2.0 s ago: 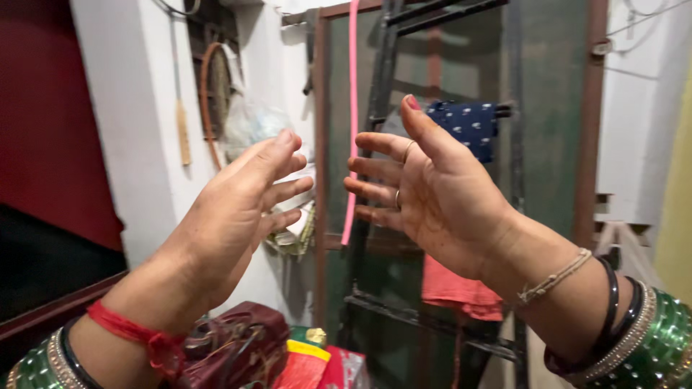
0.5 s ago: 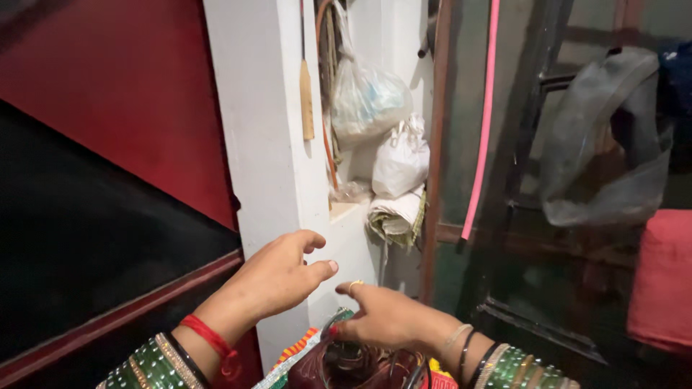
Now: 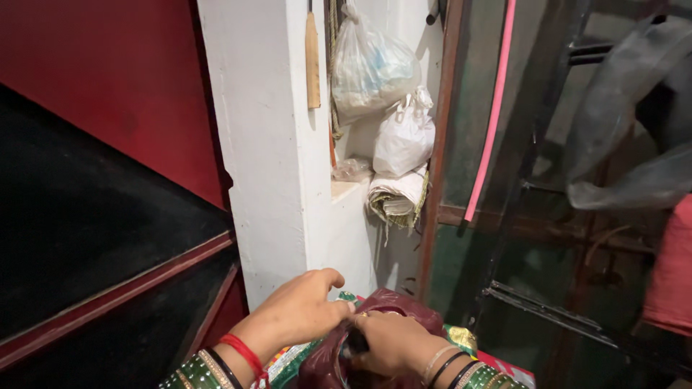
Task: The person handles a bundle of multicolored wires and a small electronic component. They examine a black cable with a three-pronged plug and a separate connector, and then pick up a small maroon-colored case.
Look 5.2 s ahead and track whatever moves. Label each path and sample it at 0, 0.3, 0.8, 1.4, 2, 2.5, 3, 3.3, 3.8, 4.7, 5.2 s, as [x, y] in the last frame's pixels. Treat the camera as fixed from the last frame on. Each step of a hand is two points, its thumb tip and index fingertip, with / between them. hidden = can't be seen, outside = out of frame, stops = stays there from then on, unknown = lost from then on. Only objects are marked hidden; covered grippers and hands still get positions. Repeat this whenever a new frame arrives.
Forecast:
multicolored wire bundle with small transformer: [356, 340] [355, 336] [378, 261] [557, 232] outside outside hidden hidden outside hidden hidden
left hand: [346, 306]/[335, 281] [342, 297]/[332, 276] [364, 276]/[357, 268] [497, 195]/[510, 199] outside outside unknown
right hand: [353, 362]/[353, 325] [359, 350]/[354, 321] [380, 276]/[389, 235] [614, 192]/[549, 209] outside outside unknown

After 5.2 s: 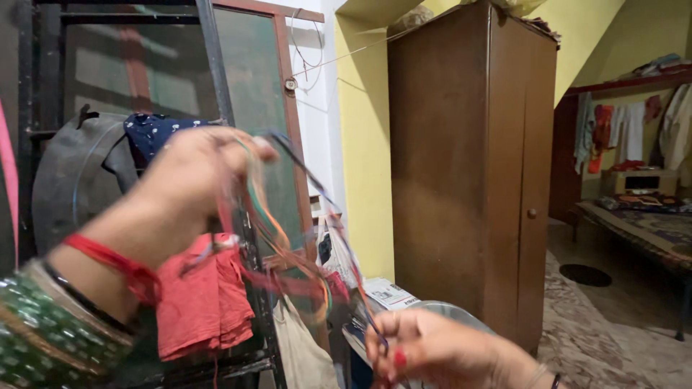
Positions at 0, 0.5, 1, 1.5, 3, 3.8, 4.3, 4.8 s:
multicolored wire bundle with small transformer: [308, 265] [188, 235] [349, 308] [387, 284] [301, 301] [399, 292] [360, 289] [372, 294]
left hand: [266, 148]/[267, 164] [75, 176]/[78, 178] [286, 325]/[293, 288] [343, 257]/[348, 281] [189, 230]/[193, 248] [339, 332]/[342, 323] [338, 284]/[346, 298] [349, 296]/[355, 311]

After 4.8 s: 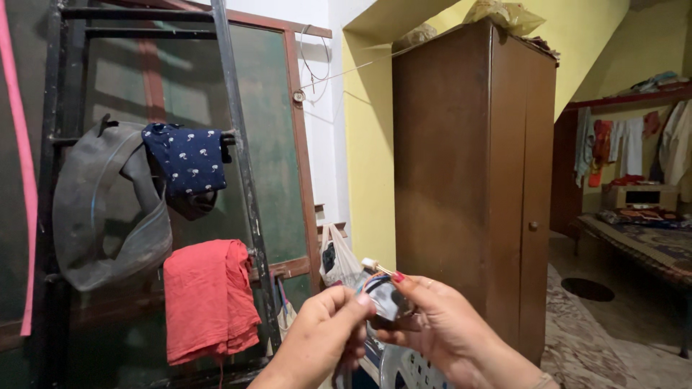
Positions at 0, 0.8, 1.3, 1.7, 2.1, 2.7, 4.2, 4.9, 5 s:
multicolored wire bundle with small transformer: [386, 299] [408, 314] [396, 316] [395, 368] [385, 297] [391, 308] [396, 358] [417, 300] [421, 281]
left hand: [364, 300]/[369, 315] [389, 366]/[387, 363] unknown
right hand: [400, 273]/[387, 289] [422, 297]/[413, 301] [416, 292]/[399, 297] [399, 363]/[379, 357] [395, 285]/[400, 278] [412, 281]/[405, 294] [410, 333]/[394, 333] [430, 282]/[420, 290] [439, 270]/[421, 277]

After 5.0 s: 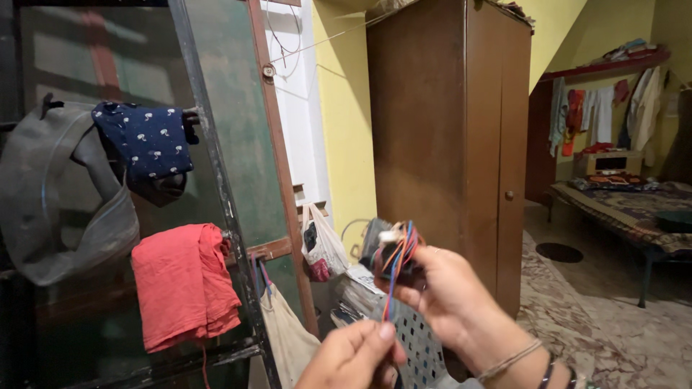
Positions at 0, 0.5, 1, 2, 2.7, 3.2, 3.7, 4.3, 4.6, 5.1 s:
multicolored wire bundle with small transformer: [391, 252] [382, 340] [392, 286] [393, 364] [389, 268] [380, 339] [397, 339] [403, 284] [373, 332] [370, 358]
left hand: [383, 331]/[389, 355] [335, 324]/[316, 330] [375, 309]/[387, 324] [345, 358]/[329, 351] [372, 319]/[383, 337] [342, 371]/[339, 366] [341, 328]/[318, 335] [379, 369]/[376, 363] [344, 373]/[348, 374] [336, 348]/[319, 354]
right hand: [408, 240]/[391, 247] [382, 335]/[383, 343] [399, 272]/[394, 274] [415, 371]/[409, 363] [402, 255]/[386, 264] [392, 312]/[384, 320] [408, 333]/[408, 323] [416, 275]/[397, 280] [391, 302]/[385, 314] [381, 351]/[376, 327]

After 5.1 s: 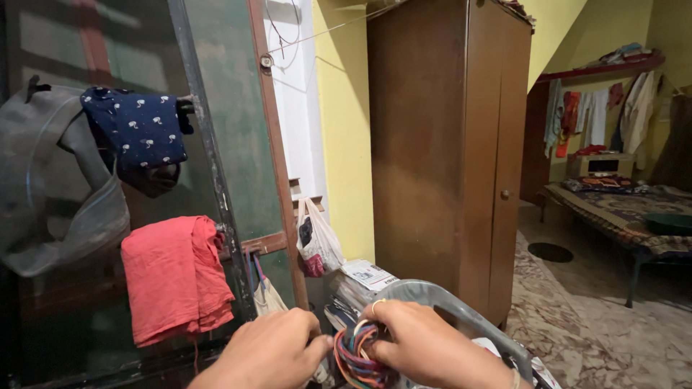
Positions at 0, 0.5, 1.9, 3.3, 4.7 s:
multicolored wire bundle with small transformer: [362, 354] [366, 286] [365, 336] [355, 332] [485, 304]
left hand: [328, 344]/[310, 350] [338, 295]/[340, 313] [326, 348]/[332, 337] [355, 364]/[346, 302] [437, 278]/[447, 272]
right hand: [373, 347]/[368, 322] [379, 278]/[375, 275] [377, 310]/[347, 308] [373, 333]/[355, 310] [529, 292]/[488, 267]

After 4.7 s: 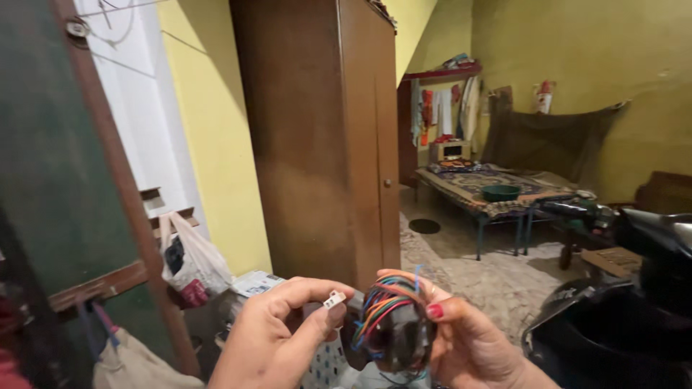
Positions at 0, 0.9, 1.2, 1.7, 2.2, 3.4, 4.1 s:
multicolored wire bundle with small transformer: [389, 327] [420, 306] [415, 311] [423, 319] [499, 263] [489, 184] [478, 161]
left hand: [334, 310]/[345, 298] [385, 306]/[389, 288] [390, 303]/[383, 293] [399, 316]/[403, 287] [478, 267]/[471, 252] [476, 184]/[480, 180] [465, 158]/[459, 157]
right hand: [431, 307]/[387, 280] [443, 283]/[419, 265] [435, 288]/[413, 268] [437, 296]/[413, 269] [517, 248]/[485, 231] [487, 169]/[481, 168] [473, 147]/[468, 148]

